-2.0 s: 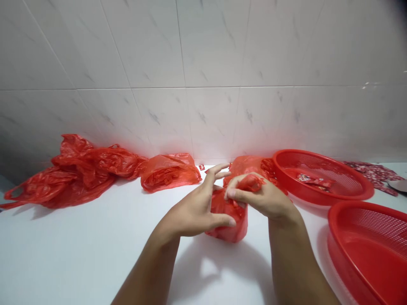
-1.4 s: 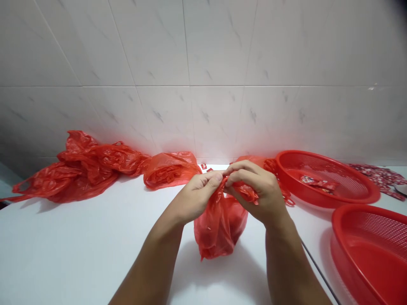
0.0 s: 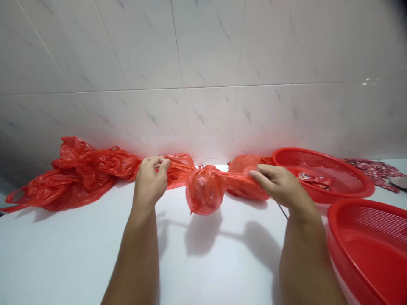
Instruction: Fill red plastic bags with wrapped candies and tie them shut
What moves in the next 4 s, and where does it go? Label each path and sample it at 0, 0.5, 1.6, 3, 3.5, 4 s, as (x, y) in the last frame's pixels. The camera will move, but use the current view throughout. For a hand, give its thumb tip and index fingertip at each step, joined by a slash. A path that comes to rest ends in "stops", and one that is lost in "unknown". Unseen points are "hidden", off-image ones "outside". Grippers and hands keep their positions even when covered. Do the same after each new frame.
filled red plastic bag: (205, 191) (217, 218) (227, 237) hidden hidden hidden
left hand: (170, 161)/(172, 167) (198, 165)/(196, 176) (230, 217)/(237, 224) unknown
right hand: (249, 174)/(268, 185) (249, 170)/(257, 185) (259, 159)/(261, 185) (203, 194)/(205, 200) stops

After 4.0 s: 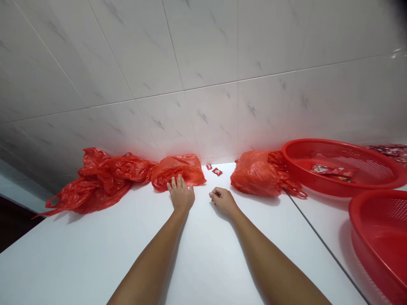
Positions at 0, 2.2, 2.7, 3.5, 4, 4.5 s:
thin red plastic bag: hidden (212, 204) (206, 188) (212, 199) (218, 220) (207, 220)
red bag of spare plastic bags: (178, 171) (195, 169) (195, 169) (195, 169) (197, 166) (187, 171)
left hand: (191, 185)/(183, 176) (204, 206)/(203, 191) (189, 189)/(186, 192) (211, 206)/(209, 208) (197, 169)/(196, 170) (181, 168)/(178, 166)
right hand: (210, 194)/(212, 199) (219, 209)/(222, 214) (254, 176)/(251, 180) (214, 188)/(223, 193) (215, 194)/(212, 199) (215, 197)/(212, 199)

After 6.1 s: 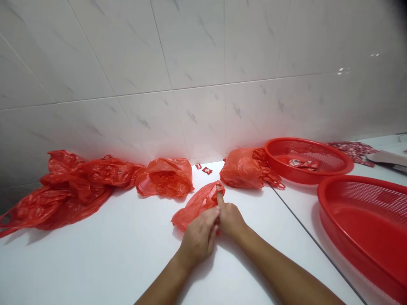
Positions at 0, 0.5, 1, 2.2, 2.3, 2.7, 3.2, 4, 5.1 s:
thin red plastic bag: (198, 208) (200, 210) (196, 216) (212, 218) (213, 216) (215, 220) (214, 219) (218, 228) (221, 228)
left hand: (211, 229)/(219, 218) (198, 219)/(191, 201) (200, 223)/(188, 207) (201, 225)/(207, 214) (204, 226)/(210, 215) (206, 227)/(207, 217) (203, 227)/(207, 214) (208, 259)/(218, 226) (208, 231)/(212, 219)
right hand: (217, 214)/(216, 190) (224, 215)/(224, 217) (234, 208)/(232, 208) (223, 229)/(224, 221) (224, 228)/(224, 220) (228, 235)/(230, 224) unknown

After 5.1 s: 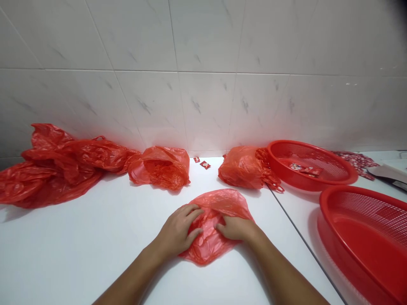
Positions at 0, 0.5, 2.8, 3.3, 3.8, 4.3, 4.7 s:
thin red plastic bag: (213, 225) (205, 218) (206, 211) stops
left hand: (200, 226)/(205, 214) (181, 234)/(195, 216) (245, 248)/(233, 265) (243, 258)/(222, 263) (232, 239)/(225, 250) (210, 219)/(202, 204) (217, 228)/(208, 207)
right hand: (217, 225)/(216, 218) (224, 219)/(217, 198) unknown

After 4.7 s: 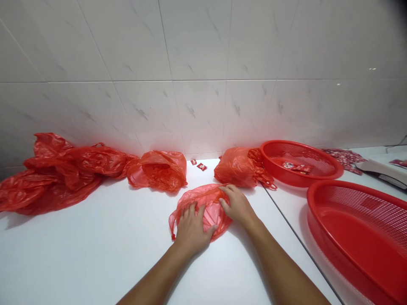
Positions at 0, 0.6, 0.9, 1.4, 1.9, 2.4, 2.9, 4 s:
thin red plastic bag: (203, 211) (210, 217) (211, 218) (210, 216) (210, 215) (214, 217) stops
left hand: (213, 227)/(204, 207) (214, 235)/(208, 206) (216, 236)/(208, 207) (218, 236)/(207, 206) (216, 235)/(207, 206) (215, 223)/(213, 205) (214, 219)/(218, 215) (213, 220)/(215, 222)
right hand: (222, 200)/(218, 188) (217, 211)/(216, 194) (220, 205)/(218, 192) (232, 188)/(227, 187) (230, 190)/(225, 188) (223, 196)/(220, 199) (226, 192)/(223, 195) (197, 150)/(196, 149)

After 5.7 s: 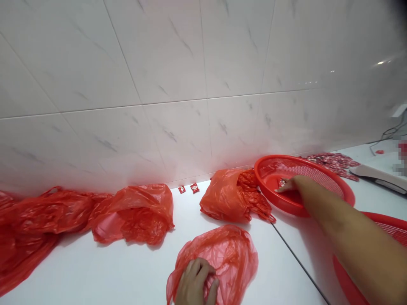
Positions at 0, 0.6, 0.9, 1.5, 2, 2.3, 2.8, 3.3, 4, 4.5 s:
thin red plastic bag: (215, 265) (215, 268) (212, 272) (204, 289) (206, 297) (206, 294) (206, 293) (205, 287) stops
handful of wrapped candies: hidden hidden hidden (221, 233) (227, 253) (226, 253) (238, 233) (215, 258) stops
left hand: (214, 277)/(215, 278) (214, 277)/(215, 277) (214, 276)/(215, 277) (206, 284)/(209, 289) (203, 286)/(205, 287) (207, 287)/(202, 259) (198, 280)/(198, 293) (194, 275)/(199, 259) (204, 277)/(207, 258) (204, 277)/(205, 259)

